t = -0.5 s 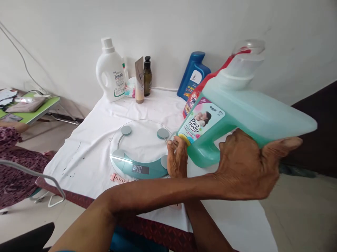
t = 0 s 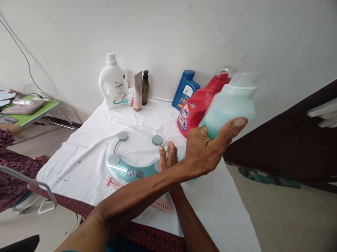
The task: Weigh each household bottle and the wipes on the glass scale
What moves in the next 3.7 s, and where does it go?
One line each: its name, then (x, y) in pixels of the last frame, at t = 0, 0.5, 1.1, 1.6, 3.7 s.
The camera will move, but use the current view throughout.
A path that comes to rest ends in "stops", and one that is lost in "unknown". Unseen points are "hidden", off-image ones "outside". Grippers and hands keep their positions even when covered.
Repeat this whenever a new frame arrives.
green translucent detergent jug: hidden (169, 96) (139, 119) (141, 110) (141, 110)

